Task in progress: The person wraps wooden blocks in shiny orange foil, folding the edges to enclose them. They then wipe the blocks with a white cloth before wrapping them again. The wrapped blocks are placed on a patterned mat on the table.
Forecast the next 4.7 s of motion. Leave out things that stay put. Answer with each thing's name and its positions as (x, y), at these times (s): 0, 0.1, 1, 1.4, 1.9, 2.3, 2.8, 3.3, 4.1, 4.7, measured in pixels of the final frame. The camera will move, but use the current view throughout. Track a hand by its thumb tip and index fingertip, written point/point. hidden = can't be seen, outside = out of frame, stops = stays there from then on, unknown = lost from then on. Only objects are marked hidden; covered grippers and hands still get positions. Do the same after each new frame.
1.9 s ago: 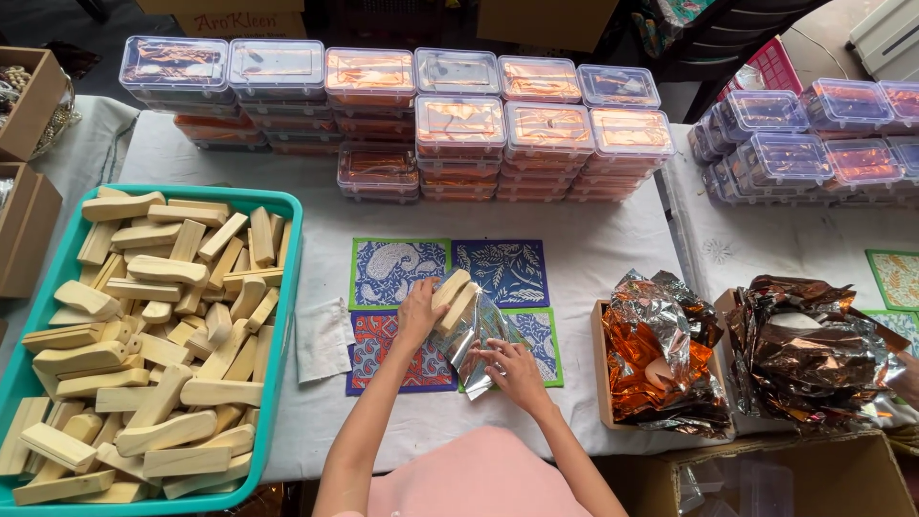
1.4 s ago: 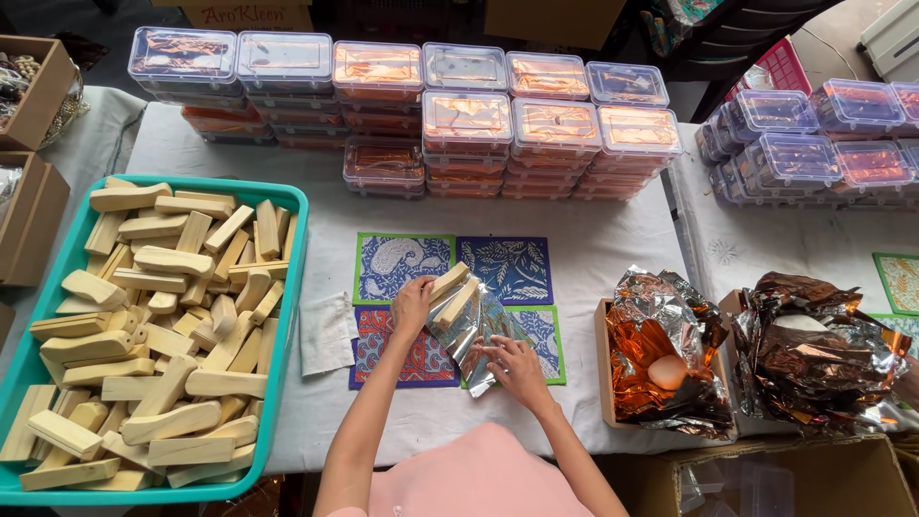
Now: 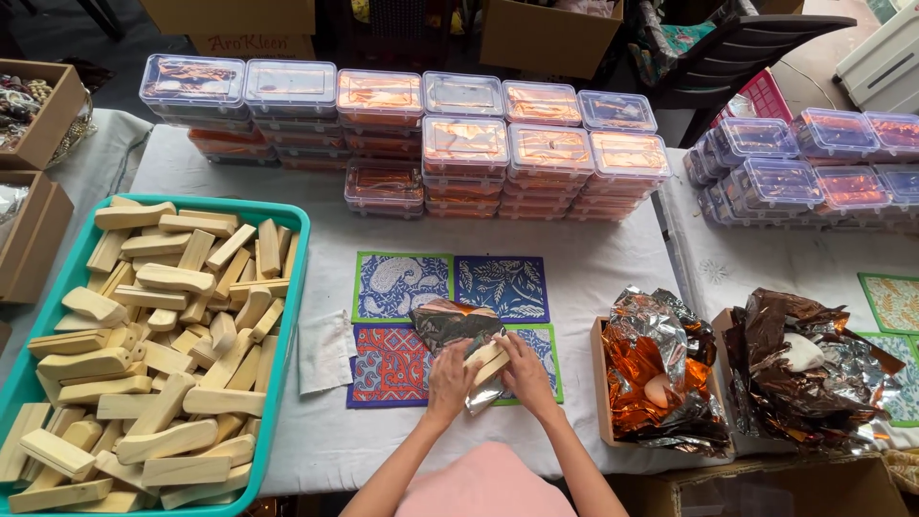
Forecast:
shiny orange foil sheet: (457, 333) (461, 333) (468, 316) (466, 318) (468, 320) (468, 341) (467, 328) (470, 323) (471, 323) (471, 330)
left hand: (481, 367)/(469, 341) (460, 356)/(451, 335) (466, 375)/(459, 343) (473, 384)/(462, 350) (462, 373)/(454, 349) (456, 353)/(448, 348) (473, 365)/(468, 348) (468, 365)/(469, 345) (459, 359)/(467, 330) (458, 361)/(459, 329)
right hand: (504, 375)/(497, 336) (509, 372)/(498, 336) (496, 375)/(487, 342) (483, 384)/(484, 343) (486, 374)/(485, 337) (483, 354)/(487, 347) (484, 352)/(487, 348) (476, 363)/(478, 341) (477, 363)/(476, 331) (481, 366)/(477, 326)

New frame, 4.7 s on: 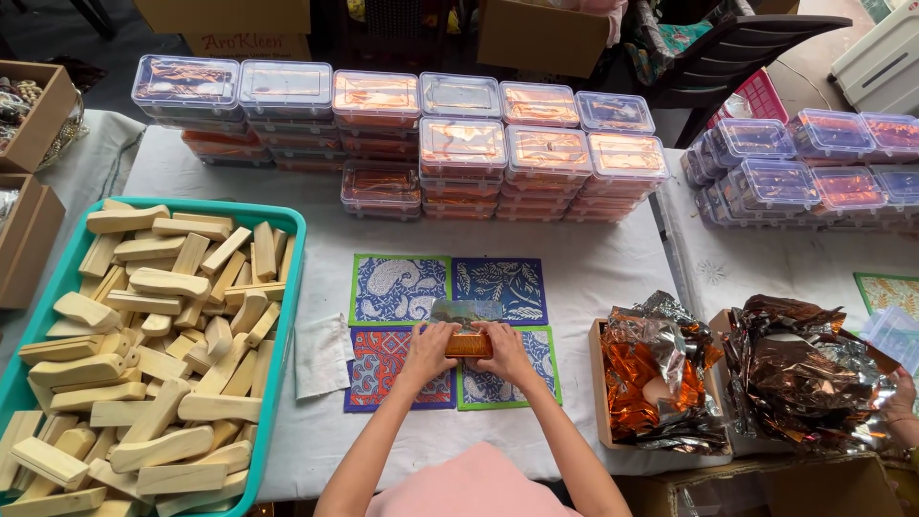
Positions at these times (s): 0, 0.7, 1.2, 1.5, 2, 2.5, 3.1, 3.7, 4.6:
shiny orange foil sheet: (468, 329) (465, 330) (472, 332) (471, 329) (475, 335) (486, 339) (488, 347) (488, 359) (472, 357)
left hand: (455, 359)/(456, 328) (460, 362)/(451, 334) (469, 366)/(452, 328) (459, 343)/(466, 325) (478, 353)/(463, 331) (491, 351)/(489, 335) (494, 357)/(462, 315) (484, 364)/(478, 335) (454, 360)/(446, 340)
right hand: (478, 364)/(474, 324) (484, 363)/(478, 328) (479, 359)/(474, 326) (475, 355)/(474, 328) (499, 330)/(511, 312) (502, 330)/(485, 323) (509, 332)/(482, 322) (503, 338)/(482, 330) (475, 355)/(477, 345)

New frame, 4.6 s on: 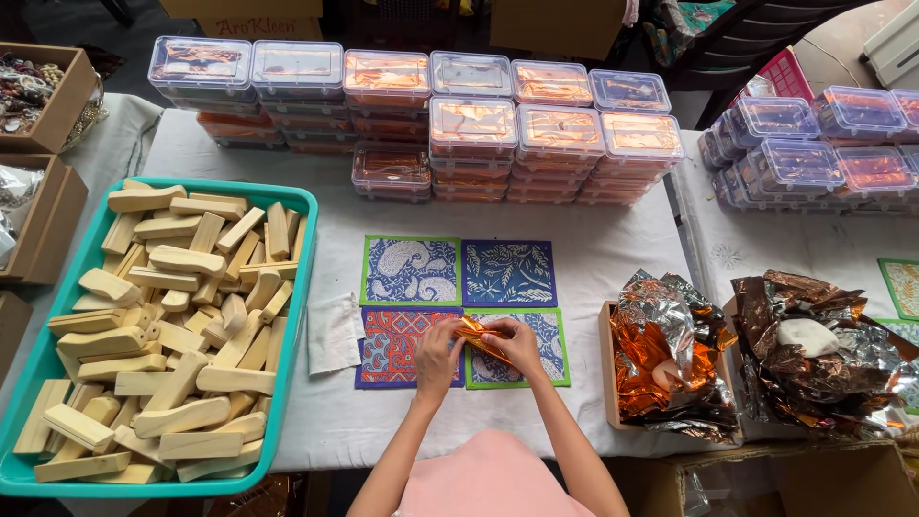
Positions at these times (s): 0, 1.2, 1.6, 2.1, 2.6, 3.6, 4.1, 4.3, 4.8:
shiny orange foil sheet: (481, 337) (487, 337) (502, 339) (473, 288) (411, 251) (395, 251) stops
white cloth: (335, 333) (335, 333) (335, 333) (335, 333) (335, 333) (335, 333) (362, 321) (457, 347) (512, 338)
left hand: (463, 339)/(455, 320) (484, 345)/(494, 331) (484, 333)/(500, 319) (454, 301)/(456, 285) (408, 273)/(389, 252) (377, 304)/(354, 289) (370, 316)/(367, 315) (460, 332)/(463, 329) (458, 329)/(453, 312)
right hand: (484, 336)/(486, 326) (492, 366)/(501, 330) (509, 358)/(507, 324) (505, 337)/(533, 310) (500, 339)/(521, 315) (499, 339)/(516, 316) (496, 340)/(511, 318) (503, 329)/(482, 319) (559, 321)/(517, 307)

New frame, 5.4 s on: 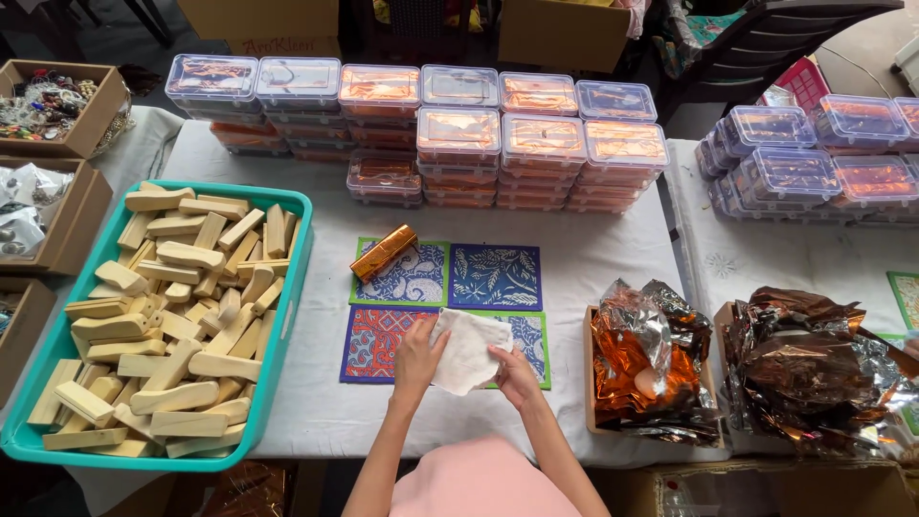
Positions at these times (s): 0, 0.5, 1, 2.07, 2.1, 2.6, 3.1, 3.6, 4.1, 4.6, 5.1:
white cloth: (468, 352) (504, 361) (481, 376) (457, 334) (456, 333) (457, 331) (458, 332) (493, 356) (531, 371) (524, 364) (535, 385)
wooden block: hidden hidden hidden (219, 296) (219, 296) (200, 278) (241, 264) (285, 287) (454, 310) (449, 325) (449, 325)
wooden block: hidden hidden hidden hidden hidden hidden (246, 266) (321, 280) (484, 316) stops
left hand: (448, 334)/(436, 317) (495, 375)/(488, 351) (465, 381)/(462, 369) (252, 317)/(247, 309) (248, 312)/(241, 303) (223, 275)/(213, 269) (270, 267)/(244, 251) (318, 273)/(296, 260) (469, 321)/(454, 287) (512, 347)/(512, 341) (560, 417)/(551, 374)
right hand: (491, 345)/(489, 337) (511, 352)/(508, 346) (506, 357)/(490, 358) (450, 347)/(447, 329) (450, 347)/(447, 329) (451, 347)/(448, 327) (455, 346)/(452, 329) (524, 359)/(515, 362) (565, 373)/(552, 375) (567, 354)/(555, 346) (552, 373)/(524, 361)

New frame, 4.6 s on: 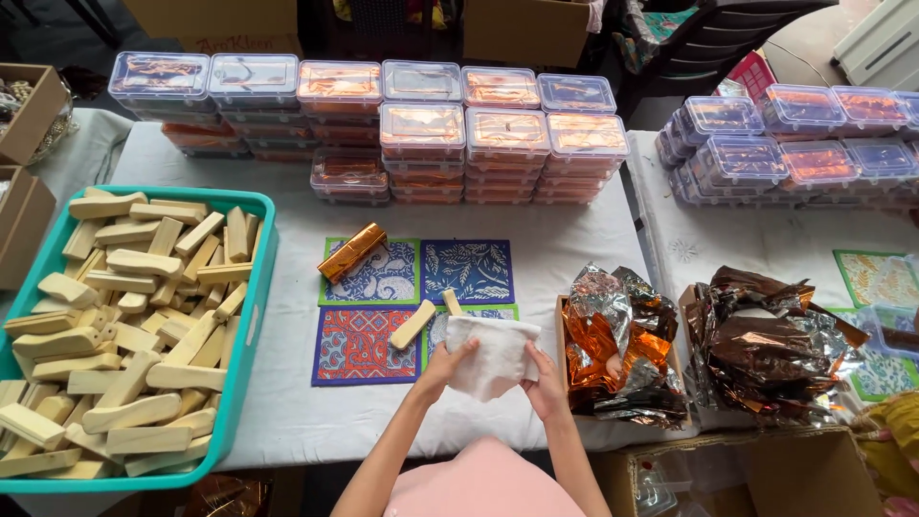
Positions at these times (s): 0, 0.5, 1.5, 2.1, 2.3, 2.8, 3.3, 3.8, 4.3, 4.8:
white cloth: (488, 356) (497, 373) (457, 354) (410, 380) (427, 376) (470, 349) (449, 374) (480, 351) (452, 365) (479, 358)
wooden block: (412, 323) (412, 323) (443, 376) (395, 331) (391, 337) (455, 356) (424, 330) (474, 368) (451, 325) (461, 349)
left hand: (477, 341)/(478, 334) (525, 406)/(515, 364) (452, 401)/(449, 353) (402, 366)/(376, 319) (405, 358)/(382, 309) (465, 382)/(449, 342) (445, 361)/(404, 319) (465, 374)/(465, 354) (450, 363)/(422, 321) (445, 350)/(446, 335)
right hand: (532, 344)/(520, 337) (519, 363)/(492, 354) (479, 336)/(467, 333) (419, 348)/(406, 347) (432, 344)/(421, 345) (481, 328)/(465, 327) (450, 341)/(440, 341) (492, 330)/(476, 331) (449, 349)/(451, 328) (497, 333)/(489, 328)

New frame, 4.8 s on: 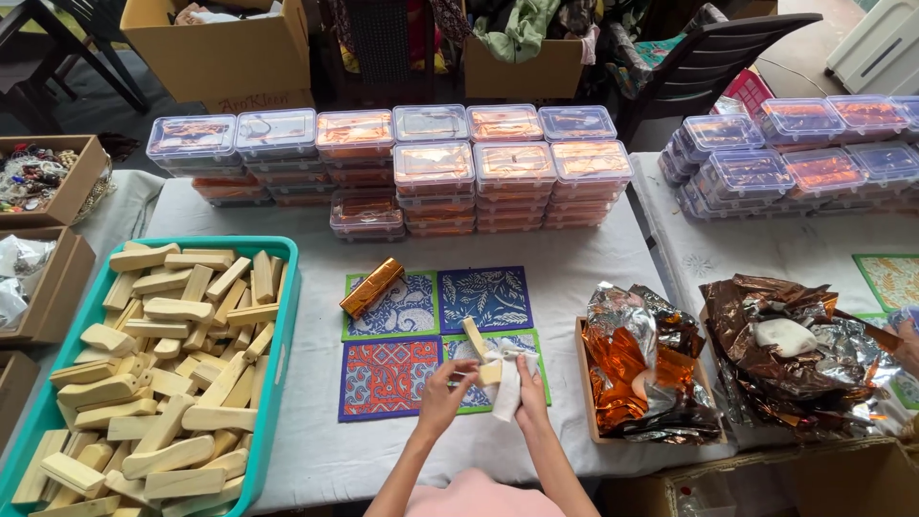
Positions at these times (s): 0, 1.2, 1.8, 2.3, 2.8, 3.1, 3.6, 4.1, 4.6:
white cloth: (507, 383) (495, 374) (475, 393) (509, 371) (471, 393) (484, 393) (495, 378) (473, 392) (474, 381)
wooden block: (490, 373) (503, 403) (457, 356) (503, 394) (462, 351) (454, 361) (488, 385) (458, 394) (447, 362)
left hand: (473, 376)/(473, 361) (509, 416)/(509, 385) (478, 393)/(440, 348) (499, 404)/(495, 379) (473, 389)/(426, 348) (469, 387)/(435, 343) (498, 409)/(460, 357) (474, 400)/(445, 359) (461, 380)/(455, 371)
right hand: (523, 356)/(514, 352) (508, 360)/(491, 366) (479, 366)/(464, 365) (523, 356)/(506, 353) (473, 365)/(463, 361) (482, 362)/(473, 363) (508, 359)/(487, 356) (477, 363)/(464, 370) (473, 364)/(466, 371)

